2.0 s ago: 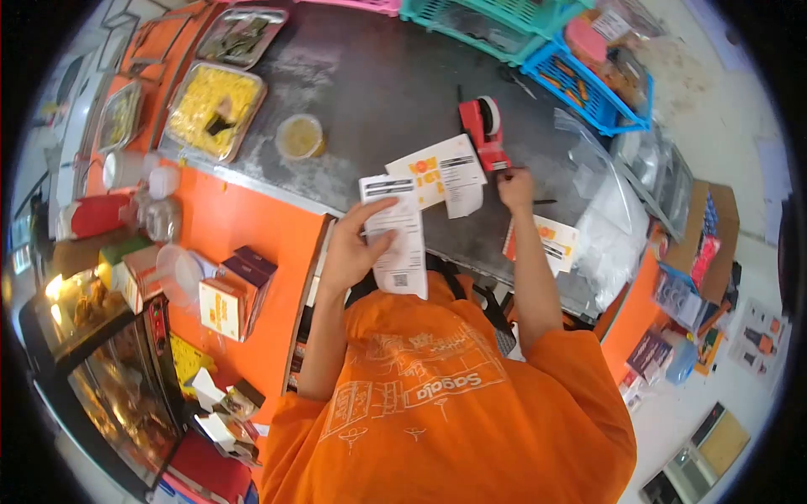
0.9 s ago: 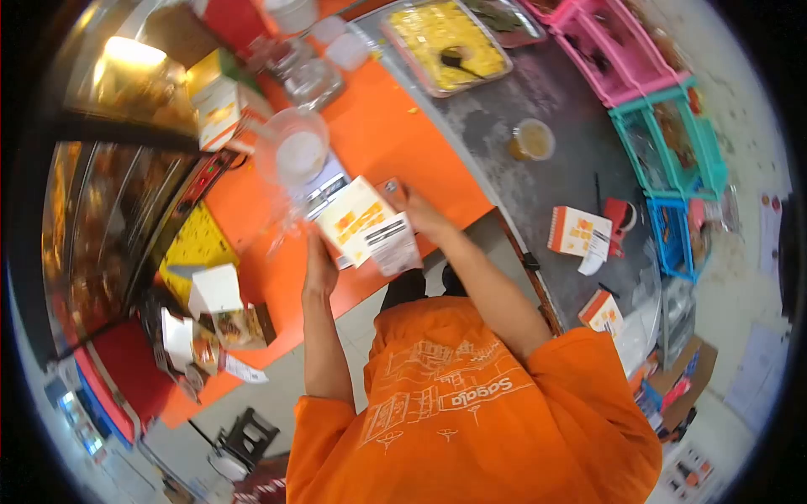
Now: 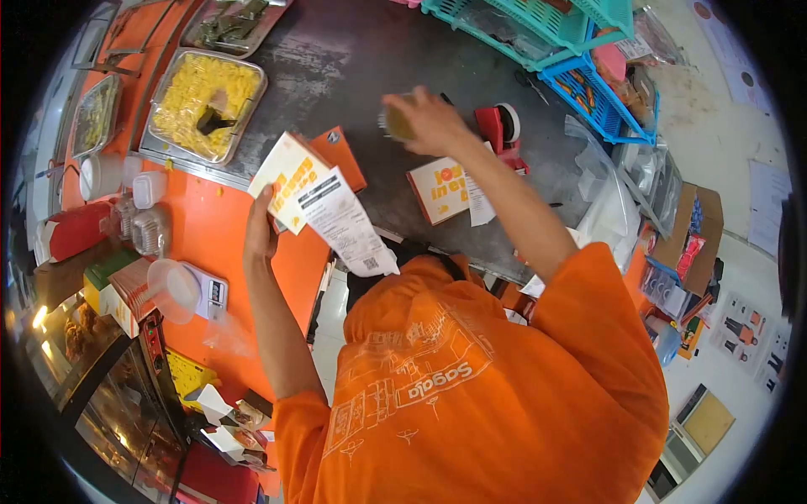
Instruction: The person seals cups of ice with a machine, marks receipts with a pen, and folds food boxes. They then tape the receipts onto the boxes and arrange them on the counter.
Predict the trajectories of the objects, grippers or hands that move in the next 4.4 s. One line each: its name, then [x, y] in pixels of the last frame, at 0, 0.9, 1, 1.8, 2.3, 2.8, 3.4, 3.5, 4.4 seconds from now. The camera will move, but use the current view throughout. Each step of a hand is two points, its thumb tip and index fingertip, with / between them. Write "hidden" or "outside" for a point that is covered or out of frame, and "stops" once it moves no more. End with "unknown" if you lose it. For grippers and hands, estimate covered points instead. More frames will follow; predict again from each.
white printed receipt: [347, 223] [407, 116] stops
stack of white-yellow and orange-navy food boxes: [303, 176] [382, 74] stops
clear plastic cup of yellowish liquid: [398, 120] [476, 128] stops
red food box with rooster logo: [235, 407] [235, 407] [235, 407] [235, 407] [245, 381] [250, 366] [237, 416] [241, 411] [261, 401]
crumpled clear plastic bag: [227, 335] [227, 335] [227, 335] [196, 352] [192, 335] stops
left hand: [265, 180]/[280, 175] [295, 207]/[263, 207] [294, 308]/[265, 317] [188, 434]/[179, 437] [269, 439]/[265, 439] [248, 420]/[240, 415] [238, 426]/[235, 425] [242, 426]/[236, 426] [260, 404]/[243, 408]
right hand: [412, 140]/[388, 98] [407, 103]/[422, 75] [362, 192]/[356, 172] [237, 377]/[232, 367] [249, 363]/[246, 357] [253, 348]/[250, 340] [217, 389]/[211, 383] [220, 372]/[213, 369] [252, 377]/[233, 366]

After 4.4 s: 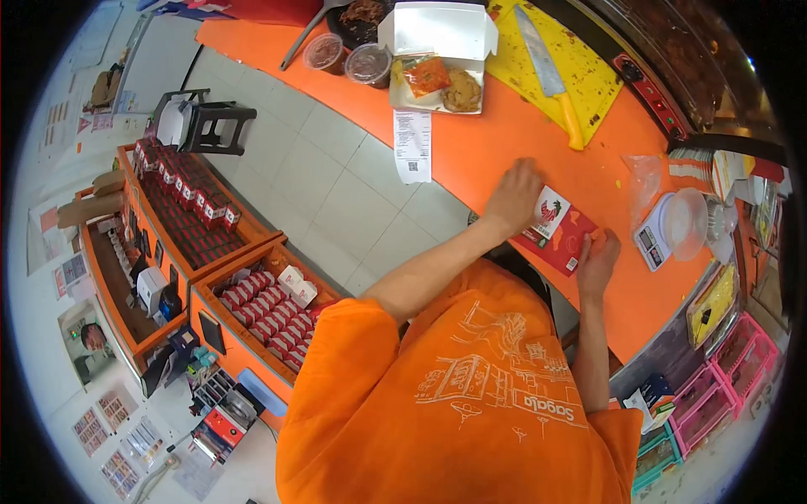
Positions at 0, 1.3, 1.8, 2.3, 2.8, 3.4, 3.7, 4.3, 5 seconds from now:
red food box with rooster logo: [555, 231] [639, 345] [642, 350] [638, 345] [634, 336] stops
red food box with rooster logo: [438, 69] [438, 69] [438, 69] [438, 69] [438, 69] [534, 134] [600, 245] [600, 273] [595, 273]
white printed receipt: [412, 145] [412, 145] [412, 145] [412, 145] [412, 145] [440, 120] [530, 137] [519, 137] [519, 137]
left hand: [543, 214]/[540, 168] [626, 349]/[660, 339] [628, 356]/[661, 347] [624, 353]/[660, 340] [567, 237]/[574, 230] [450, 137]/[453, 117] [570, 163]/[570, 141] [562, 245]/[577, 236] [573, 278]/[612, 254]
right hand: [582, 234]/[606, 223] [589, 449]/[586, 450] [573, 447]/[570, 445] [626, 351]/[617, 349] [579, 294]/[577, 297] [547, 191]/[551, 186] [597, 284]/[608, 277] [607, 296]/[615, 284] [591, 299]/[613, 268]

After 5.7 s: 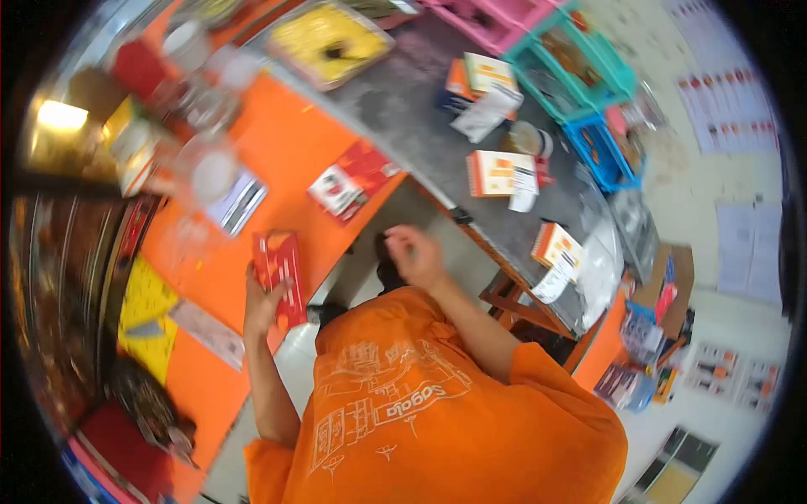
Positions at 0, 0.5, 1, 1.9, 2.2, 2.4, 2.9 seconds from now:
red food box with rooster logo: [280, 276] [365, 166] [362, 168] [347, 177] stops
white printed receipt: [208, 333] [208, 333] [208, 333] [208, 333] [208, 333] [245, 242] [318, 277]
left hand: [291, 273]/[270, 248] [372, 192]/[346, 140] [378, 192]/[351, 140] [298, 185]/[294, 164] [312, 214]/[293, 196] [290, 220]/[269, 206] [272, 242]/[323, 208]
right hand: [391, 239]/[391, 228] [553, 170]/[544, 171] [535, 190]/[538, 194] [425, 187]/[430, 189] [550, 160]/[547, 166] [546, 180]/[538, 180] [455, 182]/[449, 144]

